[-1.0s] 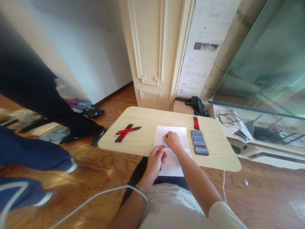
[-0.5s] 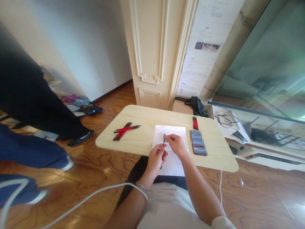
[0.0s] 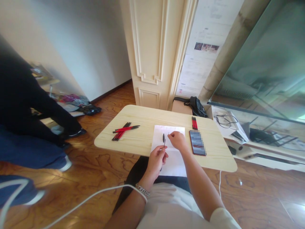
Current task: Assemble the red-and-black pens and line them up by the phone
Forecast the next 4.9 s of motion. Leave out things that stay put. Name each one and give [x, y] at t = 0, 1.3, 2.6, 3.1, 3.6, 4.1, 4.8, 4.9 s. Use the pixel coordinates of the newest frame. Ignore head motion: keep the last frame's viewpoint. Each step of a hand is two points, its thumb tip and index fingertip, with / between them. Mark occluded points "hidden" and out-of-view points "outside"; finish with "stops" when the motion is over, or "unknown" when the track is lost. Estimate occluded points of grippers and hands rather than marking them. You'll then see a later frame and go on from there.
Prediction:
red pen barrel: [162, 161] [165, 163] [168, 157] [170, 160] [168, 158] [169, 157] [179, 140] [178, 140]
thin ink refill: [165, 143] [174, 135] [172, 139] stops
small pen spring: hidden hidden hidden [174, 143] [168, 138] stops
left hand: [166, 149]/[167, 148] [170, 150]/[171, 150] [169, 147]/[166, 142] [172, 149]/[169, 143] [170, 147]/[170, 145] [169, 146]/[167, 142] [169, 147]/[167, 144] [168, 147]/[167, 145]
right hand: [169, 135]/[170, 138] [174, 133]/[174, 136] [170, 146]/[165, 148] [174, 140]/[173, 139] [174, 139]/[173, 140] [173, 149]/[172, 149] [180, 141]/[179, 140] [179, 140]/[179, 139]

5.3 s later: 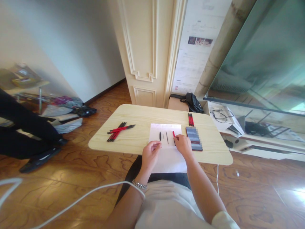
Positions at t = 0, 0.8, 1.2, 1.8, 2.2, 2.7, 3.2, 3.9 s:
red pen barrel: [174, 138] [174, 138] [174, 138] [176, 138] [169, 143] [161, 146] stops
left hand: [162, 145]/[161, 143] [156, 146]/[157, 143] [155, 145]/[155, 141] [160, 146]/[160, 143] [166, 146]/[167, 144] [163, 145]/[165, 146] [163, 145]/[164, 146] [165, 146]/[166, 146]
right hand: [175, 137]/[175, 139] [176, 144]/[174, 141] [179, 136]/[177, 134] [173, 132]/[175, 134] [171, 137]/[169, 138] [173, 135]/[171, 134] [170, 136]/[170, 137] [169, 139]/[167, 137]

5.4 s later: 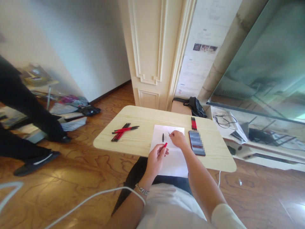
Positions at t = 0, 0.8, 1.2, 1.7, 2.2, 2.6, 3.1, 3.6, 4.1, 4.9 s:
black pen grip tip: [163, 137] [163, 137] [163, 137] [163, 137] [163, 137] [163, 137] [163, 137] [163, 137] [164, 136] [172, 129]
right hand: [170, 135]/[171, 136] [172, 137]/[171, 136] [172, 141]/[171, 142] [167, 136]/[167, 138] [170, 135]/[169, 134] [177, 130]/[176, 131] [174, 133]/[173, 133] [167, 139]/[165, 138] [164, 134]/[165, 136] [174, 127]/[174, 127]

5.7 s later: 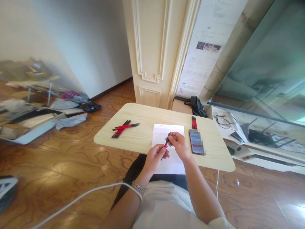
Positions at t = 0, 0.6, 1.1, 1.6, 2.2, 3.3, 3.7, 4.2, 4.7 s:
red pen barrel: [164, 148] [164, 147] [165, 147] [166, 149] [166, 153] [168, 154] [167, 155] [167, 151] [169, 142]
black pen grip tip: [168, 139] [168, 137] [169, 138] [170, 141] [170, 142] [171, 145] [170, 145] [167, 138] [156, 143]
left hand: [166, 148]/[167, 148] [166, 148]/[166, 147] [167, 148]/[166, 148] [169, 151]/[167, 151] [169, 150]/[169, 150] [171, 152]/[170, 152] [170, 152]/[170, 152] [169, 148]/[169, 147] [168, 145]/[168, 142]
right hand: [170, 137]/[169, 136] [169, 138]/[167, 137] [170, 138]/[168, 139] [169, 139]/[170, 142] [172, 139]/[169, 139] [172, 139]/[168, 140] [171, 140]/[167, 142] [173, 140]/[169, 139] [178, 142]/[175, 142]

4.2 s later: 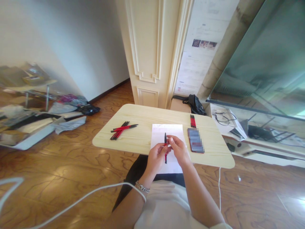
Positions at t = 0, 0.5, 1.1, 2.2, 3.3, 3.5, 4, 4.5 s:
red pen barrel: [166, 151] [167, 142] [186, 143] [178, 128] [173, 129] [174, 129] [184, 127] [188, 133]
black pen grip tip: [165, 137] [154, 143] [178, 152] [170, 129] [167, 130] [167, 130] [177, 134] [178, 139]
left hand: [167, 147]/[168, 146] [166, 144]/[166, 141] [164, 148]/[163, 144] [164, 139]/[165, 135] stops
right hand: [171, 140]/[167, 138] [176, 141]/[174, 141] [193, 132]/[189, 137] [186, 122]/[177, 125] [169, 131]/[168, 132] [169, 131]/[168, 132] [180, 124]/[179, 124] [197, 125]/[188, 133]

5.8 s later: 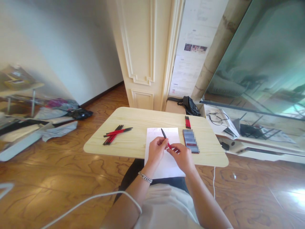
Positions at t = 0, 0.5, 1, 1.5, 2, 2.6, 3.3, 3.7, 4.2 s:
red pen barrel: [169, 145] [195, 125] [191, 124] [190, 124] stops
black pen grip tip: [163, 133] [195, 118] [190, 119] stops
red-and-black pen: hidden hidden hidden hidden hidden [116, 133] [135, 136] [160, 146] [161, 146]
left hand: [168, 140]/[167, 142] [164, 142]/[163, 140] [161, 143]/[159, 141] [161, 143]/[159, 141] [144, 145]/[144, 143] [119, 135]/[118, 135] [137, 137]/[137, 136] [162, 145]/[161, 144] [164, 146]/[162, 146]
right hand: [170, 150]/[169, 148] [195, 125]/[196, 125] [191, 125]/[192, 126] [190, 124]/[192, 125] [185, 125]/[185, 126] [167, 148]/[165, 146] [164, 149]/[163, 146] [169, 147]/[168, 145] [170, 147]/[169, 146]

